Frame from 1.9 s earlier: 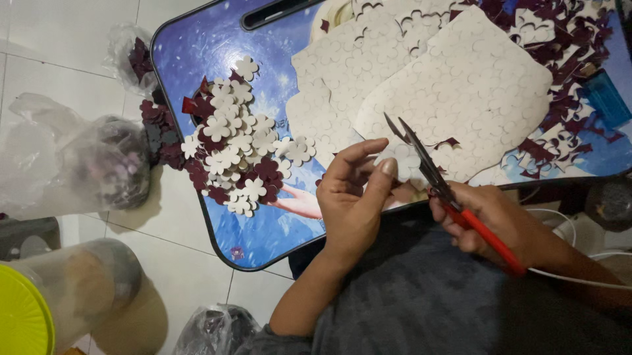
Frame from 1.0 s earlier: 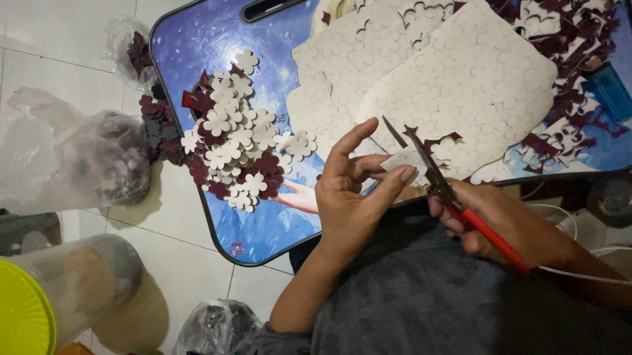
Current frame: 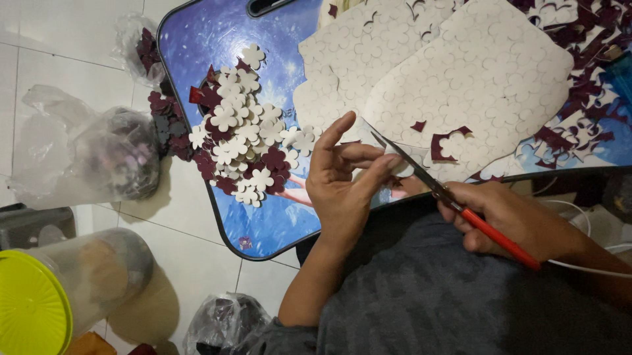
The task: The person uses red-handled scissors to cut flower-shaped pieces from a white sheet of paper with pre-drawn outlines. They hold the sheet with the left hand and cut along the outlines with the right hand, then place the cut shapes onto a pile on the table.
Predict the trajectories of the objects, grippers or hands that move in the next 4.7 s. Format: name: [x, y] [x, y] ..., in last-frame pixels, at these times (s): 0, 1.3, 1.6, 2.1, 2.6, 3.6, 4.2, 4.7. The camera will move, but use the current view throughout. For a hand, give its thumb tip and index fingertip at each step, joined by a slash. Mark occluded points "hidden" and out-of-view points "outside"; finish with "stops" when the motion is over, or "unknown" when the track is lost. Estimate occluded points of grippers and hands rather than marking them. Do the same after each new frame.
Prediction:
red-handled scissors: [452, 201] [455, 191] [451, 190] [465, 198] [462, 199] [461, 204] [461, 198] [465, 203]
small white flower cutout: [403, 161] [422, 156] [417, 157] [431, 174] [423, 173] [405, 171] [406, 159] [414, 167]
left hand: [387, 158]/[351, 116] [427, 162]/[416, 155] [420, 163]/[411, 154] [432, 178]/[420, 159] [420, 177]/[408, 151] [395, 165]/[380, 142] [411, 164]/[389, 127] [419, 177]/[388, 126]
right hand: [469, 242]/[448, 219] [473, 228]/[435, 207] [465, 229]/[439, 209] [481, 238]/[430, 198] [487, 234]/[438, 205] [481, 238]/[456, 225] [467, 235]/[451, 214] [484, 240]/[437, 208]

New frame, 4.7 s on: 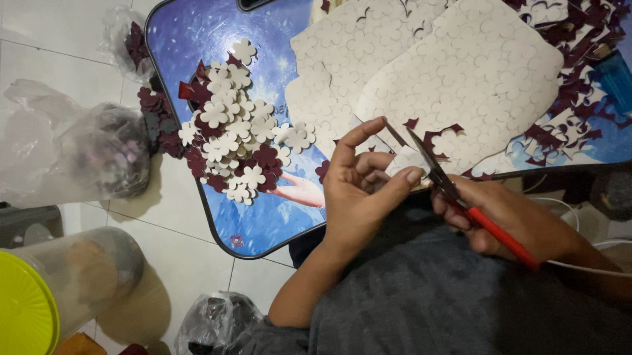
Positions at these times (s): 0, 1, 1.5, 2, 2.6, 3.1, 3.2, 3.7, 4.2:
red-handled scissors: [457, 200] [449, 201] [451, 199] [450, 191] [450, 188] [455, 195] stops
small white flower cutout: [407, 165] [396, 161] [405, 163] [420, 158] [419, 157] [425, 173] [425, 173] [414, 169] [405, 164]
left hand: [411, 175]/[381, 124] [385, 162]/[350, 118] [400, 170]/[378, 132] [423, 166]/[412, 166] [418, 161]/[410, 150] [424, 176]/[414, 155] [425, 176]/[413, 153] [412, 174]/[398, 150] [400, 170]/[390, 155]
right hand: [475, 237]/[429, 205] [465, 244]/[448, 222] [465, 239]/[431, 211] [475, 227]/[432, 208] [463, 225]/[430, 207] [476, 232]/[418, 189] [476, 233]/[416, 183] [476, 235]/[432, 205] [469, 236]/[455, 221]

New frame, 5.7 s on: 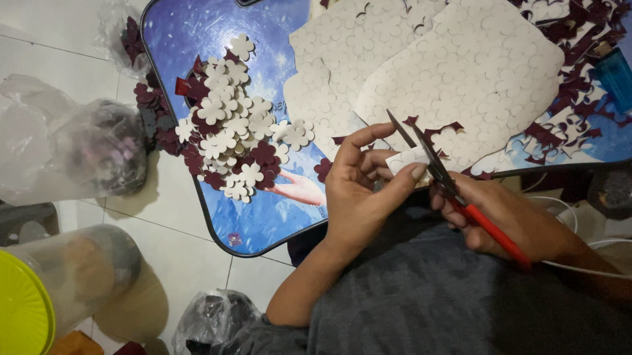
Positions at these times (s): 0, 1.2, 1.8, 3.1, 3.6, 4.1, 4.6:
small white flower cutout: [408, 164] [415, 162] [415, 162] [420, 161] [430, 159] [431, 164] [426, 167]
left hand: [414, 171]/[392, 128] [410, 169]/[383, 127] [410, 167]/[380, 118] [415, 168]/[396, 133] [432, 171]/[421, 149] [431, 169]/[422, 148] [423, 174]/[412, 149]
right hand: [468, 240]/[433, 202] [461, 253]/[421, 188] [484, 240]/[437, 212] [484, 235]/[430, 196] [475, 230]/[433, 196] [486, 231]/[427, 185] [484, 231]/[437, 206]

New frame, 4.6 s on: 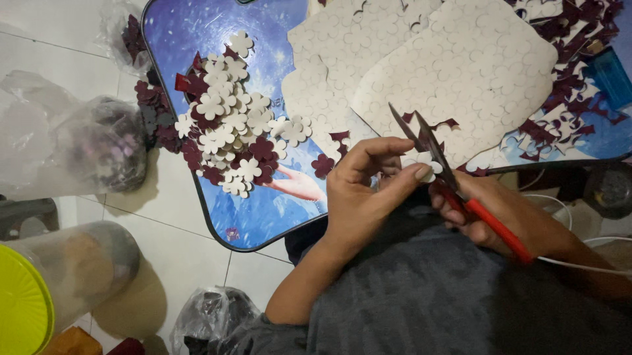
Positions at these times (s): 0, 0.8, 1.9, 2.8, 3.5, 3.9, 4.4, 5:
small white flower cutout: [422, 164] [403, 159] [408, 158] [404, 153] [408, 158] [402, 157] [424, 156] [433, 156]
left hand: [419, 171]/[408, 146] [398, 163]/[383, 137] [408, 168]/[383, 120] [401, 163]/[367, 114] [406, 168]/[368, 110] [399, 162]/[359, 108] [419, 168]/[397, 132] [421, 162]/[422, 156]
right hand: [478, 226]/[433, 203] [470, 232]/[450, 216] [472, 233]/[443, 212] [460, 235]/[438, 206] [473, 240]/[451, 214] [471, 245]/[459, 221] [483, 227]/[428, 190] [476, 225]/[434, 200]

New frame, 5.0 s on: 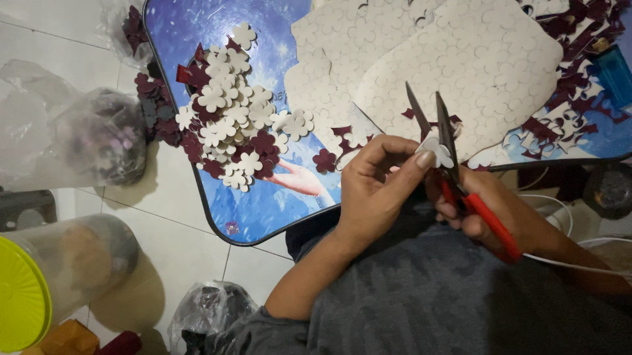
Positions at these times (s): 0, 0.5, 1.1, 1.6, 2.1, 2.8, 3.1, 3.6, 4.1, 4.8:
small white flower cutout: [434, 153] [442, 162] [430, 163] [415, 160] [408, 146] [416, 157] [414, 156] [404, 150] [414, 152] [415, 148]
left hand: [423, 159]/[424, 152] [433, 161]/[426, 146] [420, 162]/[409, 134] [403, 155]/[389, 124] [413, 154]/[380, 108] [425, 167]/[397, 118] [421, 164]/[392, 114] [404, 158]/[374, 112] [411, 158]/[380, 110] [412, 156]/[368, 100]
right hand: [477, 222]/[434, 197] [487, 230]/[425, 176] [481, 224]/[439, 201] [477, 231]/[452, 213] [469, 225]/[450, 204] [469, 230]/[425, 170] [470, 227]/[435, 199] [471, 231]/[450, 211] [469, 234]/[438, 199] [480, 232]/[449, 208]

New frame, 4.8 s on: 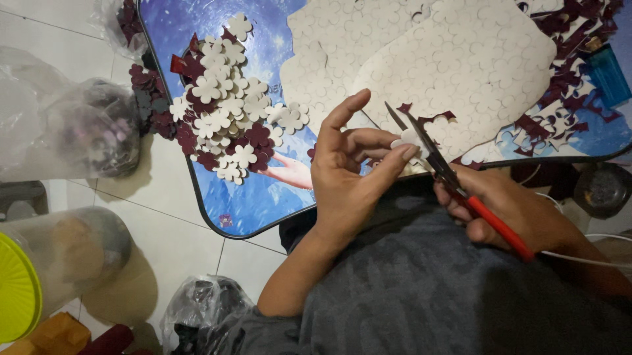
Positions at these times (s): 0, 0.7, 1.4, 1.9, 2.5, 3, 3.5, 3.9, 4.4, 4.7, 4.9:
small white flower cutout: [410, 144] [405, 147] [428, 147] [421, 146] [423, 156] [419, 150] [430, 150] [434, 148] [434, 148] [431, 146] [433, 153]
left hand: [406, 152]/[364, 95] [398, 147]/[355, 93] [428, 160]/[416, 136] [415, 150]/[409, 131] [417, 162]/[396, 128] [411, 154]/[385, 122] [431, 159]/[421, 149] [426, 154]/[421, 154] [425, 158]/[422, 152] [424, 151]/[419, 135] [428, 157]/[421, 140]
right hand: [471, 228]/[442, 204] [475, 235]/[460, 216] [484, 218]/[440, 195] [480, 222]/[431, 191] [469, 230]/[429, 188] [467, 233]/[431, 194] [487, 223]/[421, 175] [477, 225]/[433, 191] [473, 223]/[416, 173] [465, 218]/[435, 193] [477, 225]/[421, 164]

